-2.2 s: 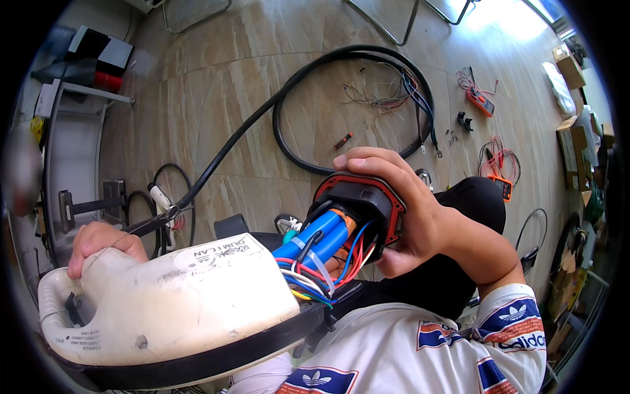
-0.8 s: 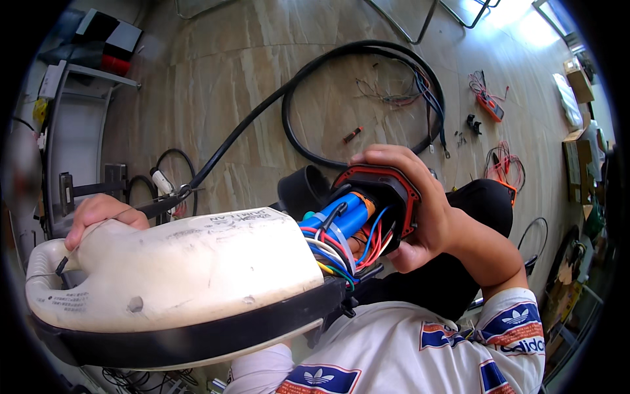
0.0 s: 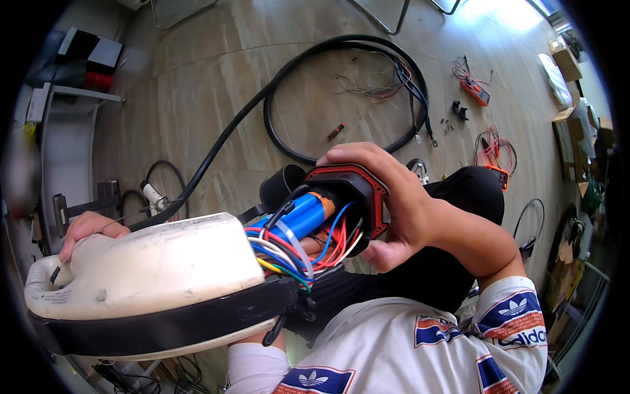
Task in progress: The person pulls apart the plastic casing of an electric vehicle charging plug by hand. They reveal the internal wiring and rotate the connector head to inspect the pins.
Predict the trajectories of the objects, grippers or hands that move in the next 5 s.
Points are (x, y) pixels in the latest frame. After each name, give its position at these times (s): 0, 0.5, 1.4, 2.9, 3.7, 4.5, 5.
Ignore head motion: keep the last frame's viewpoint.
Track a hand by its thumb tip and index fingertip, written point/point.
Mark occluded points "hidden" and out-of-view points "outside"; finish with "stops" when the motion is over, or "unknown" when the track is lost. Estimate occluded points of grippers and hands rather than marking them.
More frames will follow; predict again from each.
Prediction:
cream and black charging plug casing: (162, 284) (139, 268) (182, 156) (172, 153) (178, 176) (176, 198) (183, 231)
black connector head with red gasket: (346, 205) (338, 212) (383, 152) (368, 130) (383, 133) stops
left hand: (64, 268)/(66, 253) (83, 284)/(71, 242) (91, 185)/(99, 152) (93, 197)/(86, 190) (92, 222)/(90, 208) (92, 228)/(91, 208) (93, 220)/(90, 202)
right hand: (364, 249)/(335, 152) (351, 258)/(327, 158) (365, 180)/(344, 124) (354, 198)/(352, 97) (354, 193)/(362, 95) (355, 191)/(361, 95) (354, 178)/(366, 90)

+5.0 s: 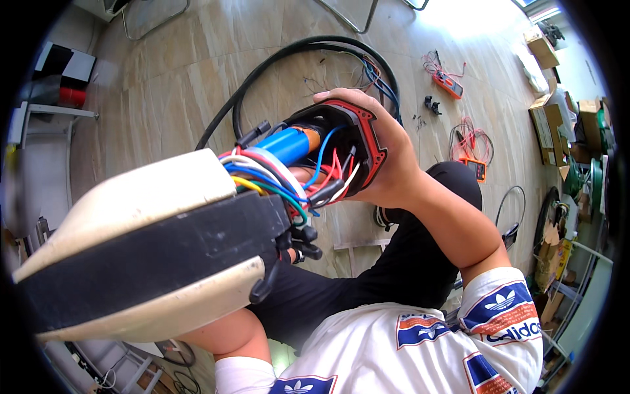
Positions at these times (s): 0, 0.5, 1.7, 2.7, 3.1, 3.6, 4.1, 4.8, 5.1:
cream and black charging plug casing: (157, 251) (160, 272) (114, 211) (90, 209) (85, 183) (84, 173) (87, 169) (94, 171) (99, 156)
black connector head with red gasket: (343, 146) (350, 143) (331, 167) (292, 231) (300, 186) (317, 153) (318, 154) (308, 154) (324, 136)
left hand: (71, 248)/(68, 228) (71, 244)/(66, 226) (83, 232)/(69, 221) (75, 216)/(76, 182) (75, 205)/(73, 172) (75, 205)/(79, 175) (74, 202)/(76, 172) (75, 205)/(78, 171) (79, 202)/(82, 179)
right hand: (316, 190)/(322, 98) (322, 167)/(342, 84) (321, 202)/(323, 120) (326, 309)/(286, 180) (360, 313)/(314, 126) (385, 308)/(343, 93) (391, 303)/(343, 94) (373, 280)/(322, 103) (376, 263)/(339, 92)

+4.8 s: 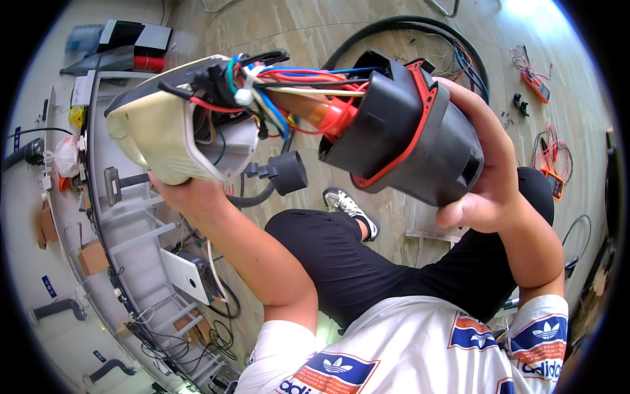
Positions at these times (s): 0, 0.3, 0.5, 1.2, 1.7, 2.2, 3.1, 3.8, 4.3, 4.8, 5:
cream and black charging plug casing: (175, 126) (182, 112) (180, 107) (200, 105) (256, 80) (266, 78) (288, 85) (286, 118) (265, 144) (297, 169) (293, 175)
black connector head with red gasket: (404, 130) (421, 115) (425, 113) (416, 102) (443, 84) (434, 88) (461, 74) (477, 83) (462, 100) (466, 95) (462, 100)
left hand: (152, 155)/(158, 125) (157, 153)/(162, 132) (156, 148)/(160, 127) (153, 151)/(162, 122) (156, 144)/(168, 117) (178, 130)/(195, 104) (160, 167)/(166, 127) (150, 193)/(147, 143) (145, 194)/(153, 142) (160, 203)/(168, 162) (162, 202)/(169, 176)
right hand: (441, 273)/(420, 82) (448, 257)/(437, 72) (454, 252)/(447, 69) (418, 179)/(419, 66) (419, 120)/(433, 61) (415, 120)/(430, 77) (426, 109)/(435, 50) (447, 128)/(458, 46) (479, 63)/(442, 67) (490, 61)/(453, 62) (487, 65)/(450, 64)

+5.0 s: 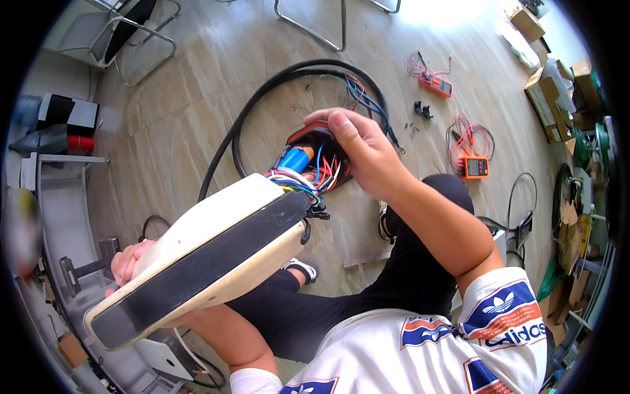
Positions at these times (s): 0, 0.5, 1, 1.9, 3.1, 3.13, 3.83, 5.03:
cream and black charging plug casing: (205, 254) (202, 215) (199, 202) (224, 222) (232, 240) (232, 240) (227, 254) (236, 272)
black connector head with red gasket: (319, 155) (319, 141) (334, 152) (337, 159) (329, 168) (328, 168) (323, 180) (323, 194)
left hand: (119, 292)/(119, 272) (135, 278)/(127, 242) (131, 243)/(127, 211) (145, 266)/(147, 226) (147, 261)/(159, 246) (146, 260)/(159, 246) (150, 274)/(156, 246) (150, 266)/(165, 267)
right hand: (333, 116)/(307, 124) (323, 105)/(306, 123) (343, 122)/(317, 137) (355, 130)/(326, 147) (341, 134)/(320, 160) (340, 134)/(319, 160) (330, 146)/(316, 172) (322, 165)/(318, 184)

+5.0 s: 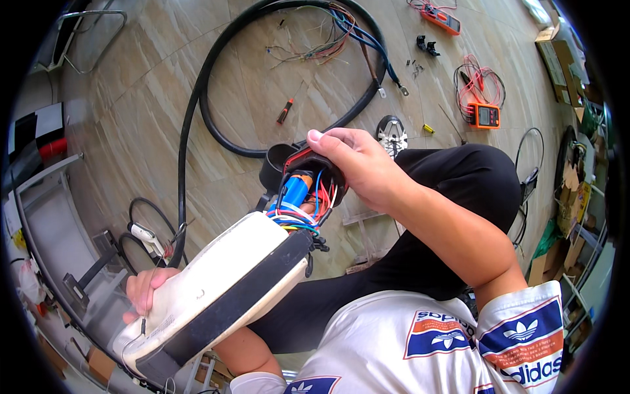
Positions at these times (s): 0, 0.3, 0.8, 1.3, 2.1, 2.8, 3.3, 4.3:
cream and black charging plug casing: (219, 291) (215, 257) (286, 263) (362, 260) (356, 368) (373, 331) (376, 328) (382, 311)
black connector head with red gasket: (315, 173) (311, 170) (347, 115) (349, 170) (239, 367) (284, 243) (310, 246) (302, 237)
left hand: (126, 316)/(140, 310) (143, 293)/(152, 271) (232, 305)/(249, 270) (324, 299)/(384, 280) (354, 377)/(331, 332) (390, 312)/(370, 286) (403, 309)/(384, 280) (366, 295)/(356, 244)
right hand: (310, 134)/(306, 155) (305, 132)/(304, 154) (327, 94)/(328, 94) (305, 284)/(283, 66) (238, 382)/(186, 342) (267, 293)/(248, 204) (275, 288)/(232, 199) (277, 271)/(259, 203)

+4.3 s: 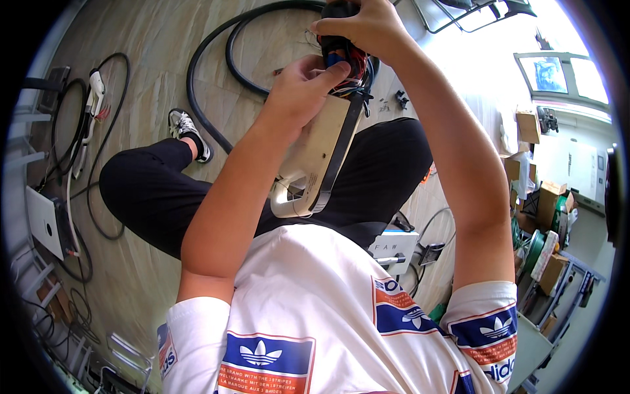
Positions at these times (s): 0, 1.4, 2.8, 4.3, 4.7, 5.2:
cream and black charging plug casing: (317, 153) (289, 164) (281, 162) (269, 161) (267, 155) (255, 139)
black connector head with red gasket: (341, 25) (259, 20) (257, 23) (245, 27) (240, 33) outside
left hand: (347, 67)/(341, 66) (279, 90)/(287, 77) (276, 65)/(279, 70) (247, 57)/(261, 60) (241, 53)/(257, 56) (199, 12)/(253, 6)
right hand: (320, 25)/(336, 8) (241, 36)/outside (241, 31)/(249, 3) (228, 25)/outside (219, 23)/outside outside

